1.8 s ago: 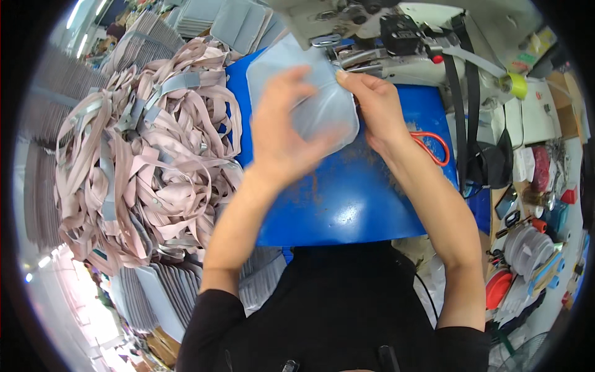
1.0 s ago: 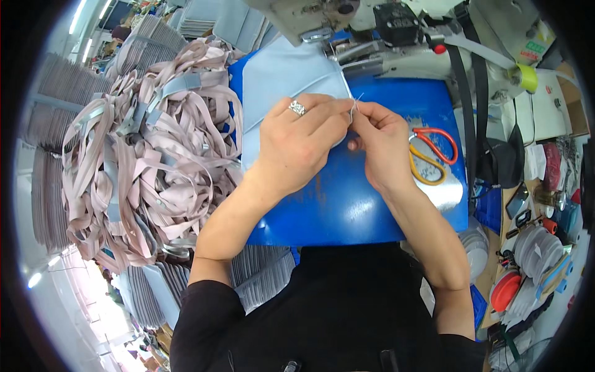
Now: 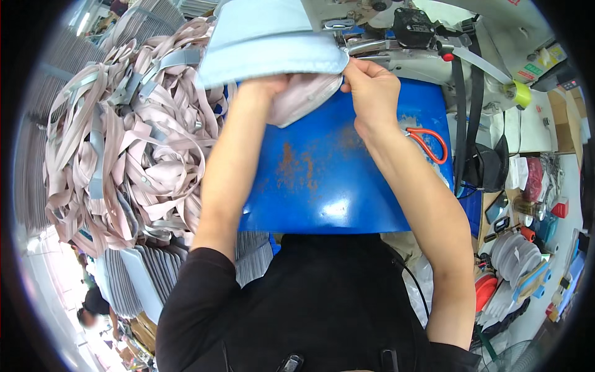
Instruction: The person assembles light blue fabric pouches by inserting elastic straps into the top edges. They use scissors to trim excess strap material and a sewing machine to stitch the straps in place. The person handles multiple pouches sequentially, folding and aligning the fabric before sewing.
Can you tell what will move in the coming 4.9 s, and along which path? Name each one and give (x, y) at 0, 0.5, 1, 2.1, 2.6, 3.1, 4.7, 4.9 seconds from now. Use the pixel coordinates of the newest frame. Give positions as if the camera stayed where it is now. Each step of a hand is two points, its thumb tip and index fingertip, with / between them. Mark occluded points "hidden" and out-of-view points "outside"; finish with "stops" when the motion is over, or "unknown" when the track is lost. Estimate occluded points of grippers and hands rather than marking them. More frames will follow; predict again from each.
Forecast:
light blue fabric pouch with pink lining: (279, 60) (273, 65) (292, 76) (297, 94) (282, 92) (293, 97) (288, 100) (289, 102)
left hand: (296, 44)/(305, 38) (309, 116)/(311, 106) (352, 128)/(353, 106) (284, 72)/(306, 55) (337, 93)/(345, 72) (326, 138)/(348, 114) (284, 77)/(325, 53) (281, 62)/(330, 56)
right hand: (339, 62)/(342, 64) (344, 63)/(345, 66) (340, 77)/(339, 74) (340, 73)/(337, 65) (345, 77)/(342, 65) (358, 125)/(354, 105) (338, 82)/(335, 68) (343, 83)/(342, 69)

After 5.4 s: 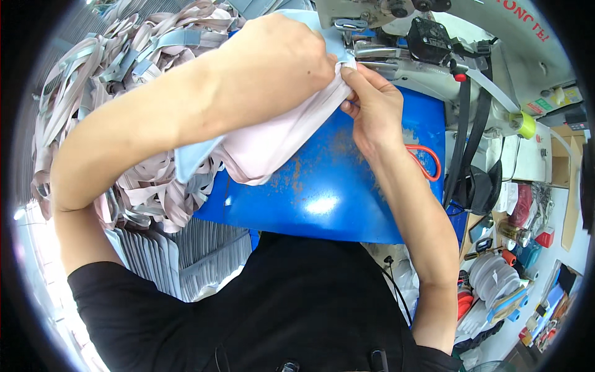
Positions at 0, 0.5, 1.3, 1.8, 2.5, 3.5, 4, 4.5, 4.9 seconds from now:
light blue fabric pouch with pink lining: (274, 112) (285, 110) (295, 106) (281, 50) (286, 56) (247, 89) (308, 86) (304, 103) (313, 113)
scissors with red and yellow handles: (422, 160) (422, 160) (422, 160) (422, 160) (422, 160) (422, 160) (422, 160) (422, 160) (398, 172)
left hand: (303, 69)/(335, 55) (345, 102)/(347, 73) (338, 171)/(357, 158) (328, 91)/(352, 77) (268, 74)/(331, 67) (336, 100)/(339, 83) (341, 113)/(349, 75) (321, 156)/(338, 129) (321, 154)/(338, 137)
right hand: (345, 71)/(342, 66) (350, 89)/(345, 78) (358, 153)/(351, 140) (347, 81)/(343, 75) (337, 83)/(347, 70) (345, 72)/(345, 69) (345, 113)/(348, 89) (347, 136)/(350, 122) (405, 193)/(413, 163)

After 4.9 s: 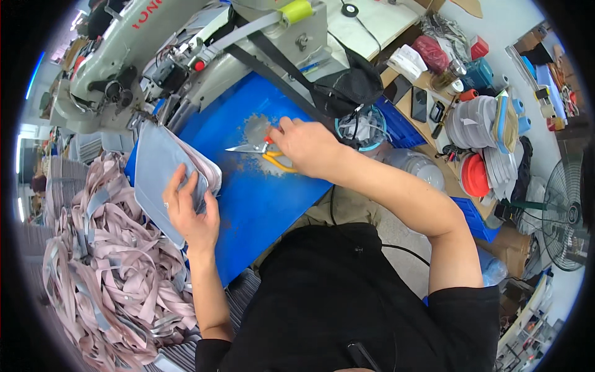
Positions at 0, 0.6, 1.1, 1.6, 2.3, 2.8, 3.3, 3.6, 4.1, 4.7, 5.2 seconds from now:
scissors with red and yellow handles: (268, 150) (326, 35) (311, 27) (383, 32) (378, 151) (315, 178) (273, 167) stops
white paper tissue: hidden hidden hidden hidden hidden hidden (418, 62) (418, 62) (419, 55) (399, 70) (262, 156)
left hand: (204, 192)/(195, 174) (210, 191)/(205, 174) (212, 191)/(207, 175) (210, 192)/(204, 176) (208, 185)/(203, 172) (261, 196)/(266, 186) (275, 180)/(275, 168) (272, 167)/(272, 156) (271, 163)/(272, 153) (346, 121)/(338, 100) (268, 151)/(265, 136)
right hand: (298, 155)/(277, 132) (310, 57)/(328, 23) (296, 42)/(316, 13) (366, 37)/(377, 10) (375, 147)/(385, 143) (326, 193)/(338, 171) (363, 142)/(366, 133) (418, 111)/(420, 108) (426, 53)/(427, 53) (412, 80)/(403, 79) (312, 151)/(298, 113)

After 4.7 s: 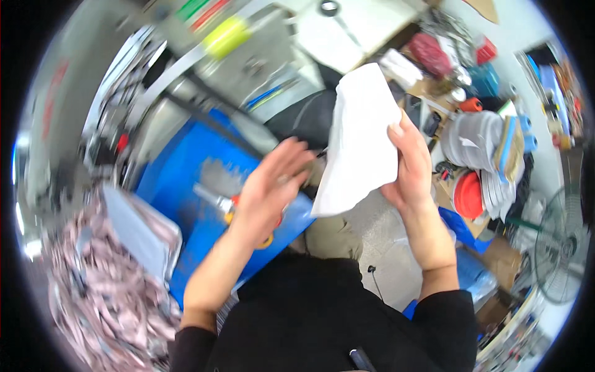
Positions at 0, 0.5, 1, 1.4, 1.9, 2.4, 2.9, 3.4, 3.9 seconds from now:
white paper tissue: (361, 138) (197, 245) (187, 233) (202, 239) (200, 238) (210, 253) (209, 261) (199, 282) (195, 281)
left hand: (296, 187)/(296, 143) (213, 219)/(211, 199) (196, 238)/(197, 212) (220, 237)/(219, 227) (182, 248)/(206, 229) (213, 258)/(216, 243) (214, 256)/(204, 241) (205, 272)/(206, 268) (198, 273)/(200, 264)
right hand: (394, 121)/(381, 117) (258, 222)/(226, 198) (246, 216)/(234, 199) (265, 212)/(255, 212) (255, 217)/(247, 207) (260, 206)/(251, 214) (237, 227)/(229, 205) (217, 245)/(219, 236) (218, 253)/(211, 249)

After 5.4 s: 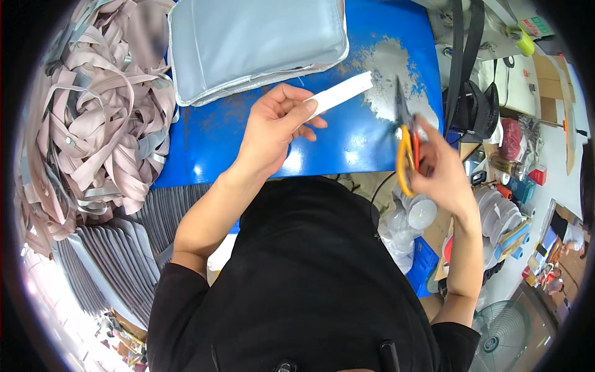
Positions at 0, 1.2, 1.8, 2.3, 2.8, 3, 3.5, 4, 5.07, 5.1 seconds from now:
scissors with red and yellow handles: (407, 138) (365, 192) (399, 109) stops
white paper tissue: (337, 95) (325, 142) (353, 140) (364, 142) (402, 152) (434, 152) (429, 100) (422, 108) (533, 43) (547, 41)
small piece of white tissue: hidden hidden hidden (481, 169) (525, 192) (525, 192) hidden hidden hidden hidden
left hand: (313, 102)/(313, 98) (338, 160)/(345, 156) (356, 142)/(363, 139) (364, 149)/(366, 140) (402, 155)/(402, 146) (423, 152)/(424, 145) (427, 91)/(415, 87) (424, 108)/(433, 94) (411, 106)/(420, 76) (407, 108)/(416, 77)
right hand: (413, 178)/(413, 127) (371, 230)/(348, 184) (386, 160)/(404, 117) (476, 169)/(478, 169) (435, 188)/(458, 152) (441, 167)/(442, 164) (416, 119)/(449, 89) (426, 115)/(437, 106) (528, 57)/(529, 53) (549, 50)/(548, 45)

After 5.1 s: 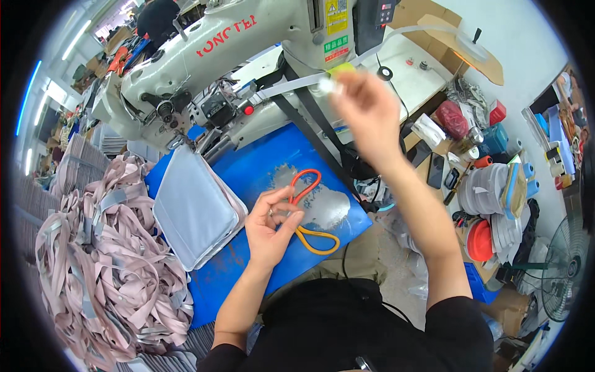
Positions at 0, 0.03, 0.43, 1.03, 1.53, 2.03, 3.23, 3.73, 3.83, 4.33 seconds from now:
scissors with red and yellow handles: (299, 214) (299, 214) (299, 214) (299, 214) (299, 214) (299, 214) (299, 214) (299, 214) (299, 214) (294, 186)
white paper tissue: (327, 86) (336, 63) (324, 27) (328, 22) hidden hidden hidden hidden hidden hidden
left hand: (300, 212)/(292, 191) (299, 215)/(291, 192) (290, 231)/(288, 216) (297, 233)/(295, 219) (292, 237)/(291, 223) (288, 243)/(286, 227) (282, 248)/(281, 236) (277, 253)/(277, 244) (260, 262)/(259, 255) (237, 217)/(224, 205)
right hand: (331, 105)/(333, 97) (341, 70)/(342, 63) (327, 28)/(329, 30) (327, 27)/(331, 23) (328, 24)/(330, 24) (321, 22)/(323, 25) (329, 35)/(334, 26) (331, 65)/(338, 53) (302, 199)/(289, 170) (276, 196)/(279, 181)

